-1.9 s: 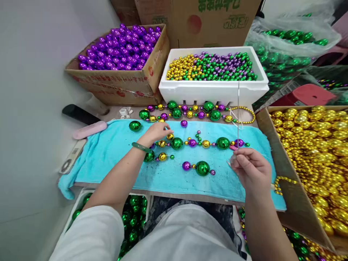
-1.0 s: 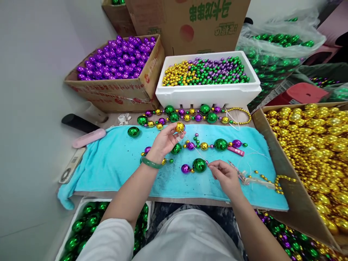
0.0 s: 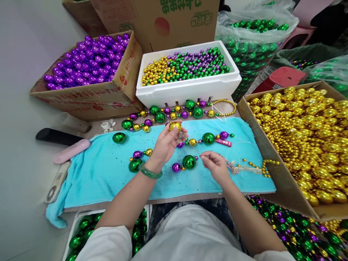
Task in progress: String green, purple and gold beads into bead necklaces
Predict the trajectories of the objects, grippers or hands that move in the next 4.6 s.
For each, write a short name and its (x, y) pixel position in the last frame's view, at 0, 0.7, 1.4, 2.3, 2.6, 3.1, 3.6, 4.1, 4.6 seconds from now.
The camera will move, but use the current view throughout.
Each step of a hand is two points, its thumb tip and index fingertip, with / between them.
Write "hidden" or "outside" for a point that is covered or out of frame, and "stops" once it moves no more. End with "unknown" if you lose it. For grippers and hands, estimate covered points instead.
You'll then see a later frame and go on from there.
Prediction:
long beading needle: (190, 145) (193, 144) (193, 132) (187, 142) (187, 142) (189, 139) (195, 130) (189, 141) (183, 142)
medium gold bead: (175, 127) (184, 132) (203, 146) (197, 152) (197, 152) (197, 148) (204, 144) (200, 149) (193, 153)
small green bead: hidden hidden (185, 132) (173, 124) (173, 125) (186, 133) (199, 136) (193, 143) (186, 147)
left hand: (178, 126)/(181, 122) (190, 136)/(192, 128) (185, 136)/(183, 132) (171, 123)/(174, 120) (172, 125)/(172, 122) (187, 136)/(184, 125) (155, 123)/(156, 121) (168, 118)/(164, 117) (166, 118)/(165, 120)
right hand: (201, 156)/(200, 159) (203, 155)/(202, 157) (207, 152)/(207, 154) (201, 157)/(201, 159) (201, 157)/(201, 159) (201, 153)/(201, 156) (207, 150)/(207, 152) (204, 155)/(204, 157) (197, 158)/(198, 161)

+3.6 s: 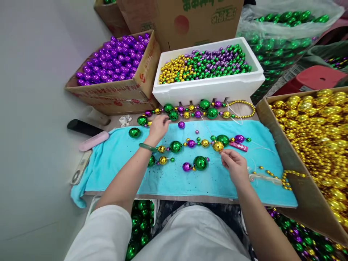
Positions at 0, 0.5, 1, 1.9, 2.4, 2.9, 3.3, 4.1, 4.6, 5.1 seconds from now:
long beading needle: (209, 131) (203, 141) (197, 143) (201, 141) (211, 133) (203, 138) (199, 140) (199, 139) (201, 140) (213, 133)
medium gold bead: (218, 146) (213, 151) (206, 155) (207, 153) (217, 147) (213, 151) (209, 153) (210, 152) (211, 152) (211, 159)
small green bead: (213, 138) (207, 145) (200, 147) (202, 145) (212, 138) (207, 143) (204, 145) (204, 145) (205, 145) (210, 149)
medium purple bead: (181, 125) (180, 121) (181, 124) (191, 130) (209, 130) (202, 136) (197, 137) (198, 138) (199, 137) (209, 154)
small gold bead: (188, 141) hidden hidden hidden hidden (185, 121) (185, 120) (184, 121) (194, 130) (213, 153)
left hand: (170, 121)/(170, 119) (183, 117)/(179, 115) (182, 116)/(180, 119) (197, 130)/(188, 118) (191, 139)/(190, 139) (185, 119)/(186, 119) (183, 120)/(185, 118) (182, 121)/(185, 119) (193, 125)/(195, 125) (220, 130)/(222, 130)
right hand: (221, 153)/(221, 154) (218, 157)/(217, 160) (211, 160)/(211, 163) (210, 158)/(210, 160) (220, 153)/(220, 155) (217, 157)/(217, 159) (214, 158)/(214, 160) (214, 159)/(214, 160) (214, 157)/(215, 158) (223, 151)/(220, 144)

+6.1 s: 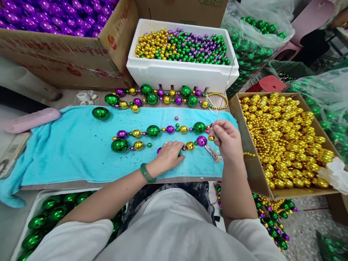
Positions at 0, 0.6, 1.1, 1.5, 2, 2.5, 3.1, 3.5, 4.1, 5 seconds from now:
long beading needle: (223, 98) (230, 92) (235, 95) (240, 98) (256, 107) hidden hidden hidden hidden (161, 138)
medium gold bead: (190, 146) (152, 147) (173, 146) (191, 150) (161, 157) (192, 146) hidden hidden (147, 150) (147, 150)
small green bead: (196, 143) (166, 145) (187, 145) (205, 149) (180, 154) (206, 144) hidden hidden (155, 150) (155, 150)
medium purple bead: (202, 141) (174, 144) (193, 145) (210, 149) (178, 155) (214, 144) (186, 157) (161, 149) stops
small gold bead: (211, 138) (185, 142) (204, 143) (221, 146) (192, 151) (231, 141) (191, 154) (166, 147) (173, 149) (173, 149)
large green bead: (101, 113) (101, 113) (101, 113) (101, 113) (101, 113) (101, 113) (101, 113) (101, 113) (99, 113) (132, 111)
unfinished strand of green, purple and gold beads: (153, 131) (149, 130) (148, 131) (143, 131) (140, 132) (145, 131) (141, 131) (145, 130) (150, 131) (150, 131)
left hand: (184, 157)/(185, 149) (143, 158)/(143, 144) (122, 154)/(124, 150) (98, 151)/(105, 147) (167, 164)/(167, 147) (120, 150)/(121, 152) (195, 159)/(193, 157) (164, 152)/(160, 150) (111, 116)/(106, 108) (115, 100)/(136, 109)
right hand: (214, 125)/(214, 126) (217, 130)/(218, 131) (233, 135)/(237, 134) (249, 141)/(253, 137) (240, 117)/(250, 123) (287, 124)/(294, 124) (207, 136)/(207, 135) (318, 115)/(328, 122) (216, 129)/(219, 128) (178, 156)/(177, 158)

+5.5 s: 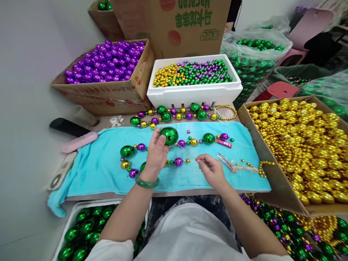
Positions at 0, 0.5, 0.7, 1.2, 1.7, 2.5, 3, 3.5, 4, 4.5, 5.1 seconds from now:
long beading needle: (186, 151) (195, 151) (195, 144) (214, 128) (201, 136) (196, 135) (197, 134) (200, 131) (202, 128) (201, 135) (194, 140)
large green bead: (169, 136) (186, 140) (201, 145) (219, 141) (209, 145) (205, 144) (204, 143) (202, 158) stops
small light purple bead: (189, 131) (189, 131) (189, 131) (188, 131) (191, 121) (186, 119) (196, 130) (202, 139) (211, 151) stops
medium gold bead: (153, 126) (153, 126) (153, 126) (153, 126) (153, 126) (153, 126) (153, 126) (153, 126) (159, 125) (167, 124) (177, 119)
left hand: (163, 135)/(164, 131) (185, 143)/(186, 132) (193, 147)/(195, 136) (189, 133)/(191, 131) (190, 119)/(193, 118) (187, 122)/(185, 117) (189, 123)/(188, 116) (199, 124)/(200, 124) (159, 122)/(157, 122) (172, 126)/(168, 122) (173, 112)/(177, 118)
right hand: (198, 161)/(196, 163) (201, 157)/(200, 160) (207, 152)/(208, 157) (222, 149)/(221, 152) (215, 152)/(214, 155) (212, 151)/(211, 155) (209, 150)/(209, 154) (209, 145)/(207, 142) (212, 145)/(212, 146) (210, 147)/(209, 149) (206, 152)/(205, 155)

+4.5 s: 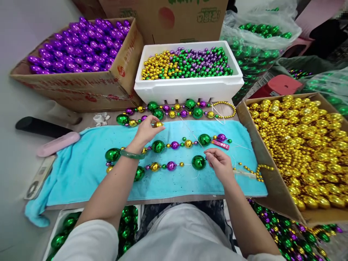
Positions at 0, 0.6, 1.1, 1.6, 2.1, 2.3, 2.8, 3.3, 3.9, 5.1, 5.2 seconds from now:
long beading needle: (196, 138) (188, 144) (188, 144) (195, 144) (197, 143) (197, 143) (197, 143) (197, 130) (195, 139) (196, 136) (201, 136)
medium gold bead: (158, 125) (168, 121) (168, 122) (179, 128) (185, 127) (184, 126) (190, 131) (207, 144) (205, 149) (204, 151) (206, 152)
small green bead: (184, 138) (184, 138) (184, 138) (184, 138) (184, 138) (184, 138) (184, 139) (184, 139) (179, 121) (198, 143) (202, 147)
left hand: (163, 127)/(159, 121) (163, 113)/(168, 119) (166, 115)/(169, 120) (183, 128)/(178, 120) (186, 128)/(183, 121) (188, 131)/(183, 121) (193, 136)/(190, 126) (185, 141)/(187, 140) (179, 120)/(183, 117) (201, 134)/(202, 136) (206, 133)/(207, 136)
right hand: (205, 153)/(204, 154) (201, 159)/(200, 161) (201, 158)/(200, 161) (204, 157)/(203, 159) (207, 155)/(206, 157) (208, 155)/(207, 157) (206, 153)/(205, 155) (210, 151)/(210, 153) (209, 155)/(208, 158) (206, 156)/(207, 150) (209, 155)/(210, 146)

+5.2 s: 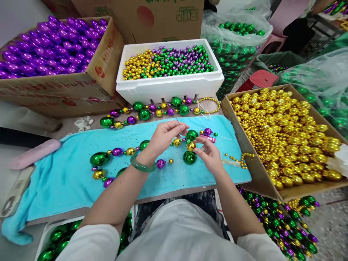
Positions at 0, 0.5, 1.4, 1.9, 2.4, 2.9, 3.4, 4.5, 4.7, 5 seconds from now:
long beading needle: (183, 130) (189, 135) hidden hidden hidden hidden hidden hidden hidden hidden
large green bead: (189, 157) (189, 157) (189, 157) (143, 171) (127, 177) (120, 173) (112, 174) (120, 171) stops
medium gold bead: (191, 146) (188, 159) (188, 159) hidden hidden hidden hidden hidden hidden hidden
small green bead: (188, 141) (195, 153) (171, 161) hidden hidden hidden hidden hidden hidden hidden
unfinished strand of green, purple and gold beads: (145, 146) (145, 146) (142, 150) (139, 153) (143, 149) stops
left hand: (187, 127)/(190, 130) (193, 145)/(193, 129) (112, 172)/(118, 164) (177, 166)/(177, 166) (163, 173)/(161, 169) (149, 171)/(148, 174) (138, 172)/(139, 177) (154, 168)/(157, 169) (151, 172)/(154, 173) (155, 168)/(157, 168)
right hand: (193, 148)/(195, 140) (203, 139)/(203, 141) (217, 145)/(220, 147) (223, 153)/(226, 156) (237, 141)/(237, 143) (256, 136)/(254, 137) (338, 134)/(341, 134) (221, 139)/(218, 139) (213, 143)/(211, 142) (228, 143)/(224, 143)

